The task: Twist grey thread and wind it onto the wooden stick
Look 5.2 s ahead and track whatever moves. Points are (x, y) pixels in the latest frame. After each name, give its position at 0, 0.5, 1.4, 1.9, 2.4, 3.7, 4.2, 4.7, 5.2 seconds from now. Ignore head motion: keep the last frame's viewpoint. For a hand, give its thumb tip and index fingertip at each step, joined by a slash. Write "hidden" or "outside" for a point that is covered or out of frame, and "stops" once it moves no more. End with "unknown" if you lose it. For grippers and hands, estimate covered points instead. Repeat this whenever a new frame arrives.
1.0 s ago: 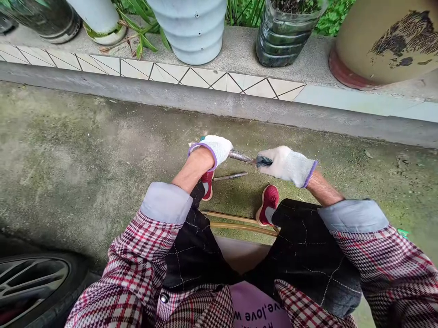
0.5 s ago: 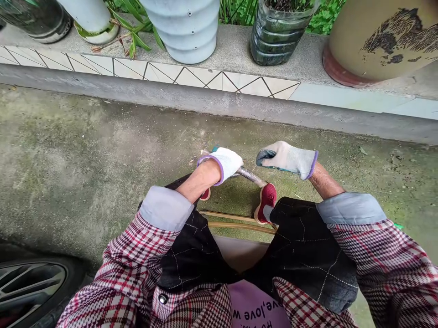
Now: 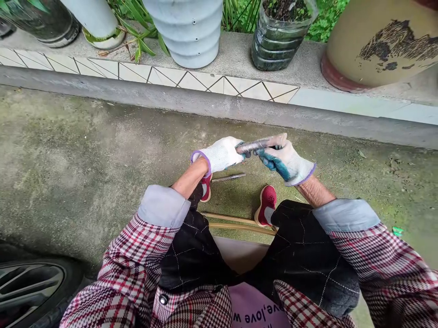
thick wooden stick wound with thread: (246, 147) (251, 140) (247, 165) (236, 139) (251, 145) (237, 147) (247, 139) (245, 157) (237, 140)
grey thread: (254, 152) (263, 139) (268, 151) (248, 154) (267, 145) (252, 151) (256, 145) (261, 149) (249, 152)
left hand: (243, 159)/(241, 159) (251, 154)/(252, 154) (242, 169)/(241, 170) (229, 142)/(230, 142) (249, 154)/(250, 153) (229, 147)/(231, 150) (244, 148)/(245, 147) (238, 161)/(240, 161) (232, 142)/(232, 144)
right hand: (256, 152)/(257, 153) (262, 142)/(273, 148) (278, 135)/(279, 143) (252, 167)/(252, 174) (270, 144)/(267, 149) (256, 157)/(255, 161) (257, 155)/(256, 158) (269, 143)/(268, 145) (252, 162)/(254, 167)

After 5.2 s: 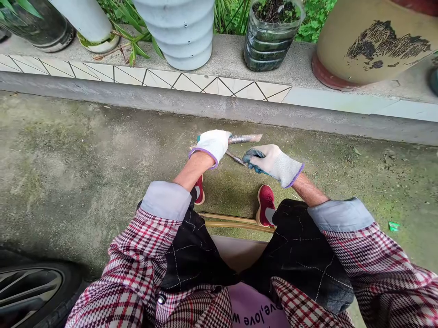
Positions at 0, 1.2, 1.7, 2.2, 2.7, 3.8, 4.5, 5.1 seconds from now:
thick wooden stick wound with thread: (231, 139) (234, 154) (234, 133) (245, 146) (234, 154) (244, 148) (242, 154) (232, 152)
grey thread: (242, 150) (256, 145) (246, 143) (258, 141) (250, 150) (255, 144) (256, 147) (247, 149)
left hand: (226, 142)/(227, 143) (228, 156)/(230, 157) (232, 143)/(233, 142) (241, 157)/(246, 155) (227, 157)/(229, 158) (237, 157)/(239, 157) (234, 163)/(237, 164) (227, 156)/(228, 156)
right hand: (246, 160)/(248, 165) (264, 135)/(265, 140) (248, 157)/(249, 162) (263, 139)/(262, 141) (259, 145)/(256, 149) (256, 141)/(258, 143) (262, 140)/(260, 143) (254, 148)/(256, 153)

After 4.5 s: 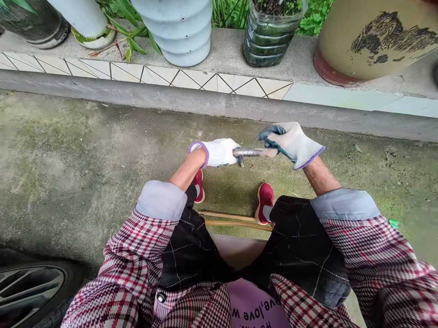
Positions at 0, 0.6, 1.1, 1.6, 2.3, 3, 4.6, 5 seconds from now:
thick wooden stick wound with thread: (242, 152) (232, 150) (233, 132) (246, 138) (243, 145) (246, 142) (243, 129) (242, 121)
grey thread: (256, 145) (247, 148) (243, 142) (260, 138) (255, 139) (259, 139) (254, 130) (253, 122)
left hand: (235, 162)/(237, 163) (227, 154)/(228, 154) (229, 140)/(231, 140) (243, 147)/(248, 145) (238, 157)/(244, 156) (243, 159)/(249, 157) (238, 151)/(242, 146) (240, 145)/(247, 141)
right hand: (263, 138)/(260, 141) (255, 146)/(257, 151) (246, 154)/(247, 159) (257, 140)/(261, 143) (258, 141)/(259, 144) (264, 141)/(265, 143) (257, 135)/(259, 137) (256, 136)/(257, 129)

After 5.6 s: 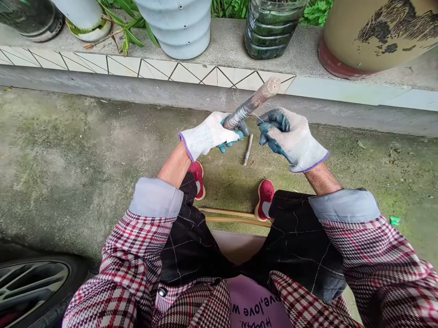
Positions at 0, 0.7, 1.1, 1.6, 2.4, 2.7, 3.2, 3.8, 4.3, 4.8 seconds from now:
grey thread: (254, 115) (257, 114) (257, 111) (259, 110) (261, 111) (252, 118) (249, 118) (252, 124) (251, 125) (251, 120)
left hand: (238, 138)/(246, 134) (243, 137)/(250, 135) (241, 135)/(248, 132) (242, 135)/(249, 131) (244, 137)/(250, 132) (247, 133)/(251, 126) (248, 124)/(248, 121) (249, 129)/(248, 127) stops
right hand: (255, 130)/(263, 125) (254, 126)/(266, 128) (261, 117)/(267, 123) (261, 116)/(263, 124) (265, 110)/(268, 122) (248, 128)/(260, 133) (247, 128)/(259, 133) (248, 132)/(258, 137) (247, 131)/(257, 136) (252, 131)/(259, 134)

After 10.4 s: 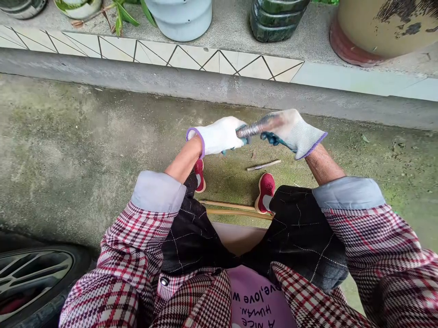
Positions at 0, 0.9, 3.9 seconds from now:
thick wooden stick wound with thread: (248, 131) (246, 126) (235, 136)
grey thread: (259, 131) (259, 128) (247, 133)
left hand: (241, 144)/(244, 143) (240, 140)/(243, 139) (229, 141)/(228, 141)
right hand: (254, 130)/(263, 133) (253, 130)/(258, 132) (251, 133)/(253, 137)

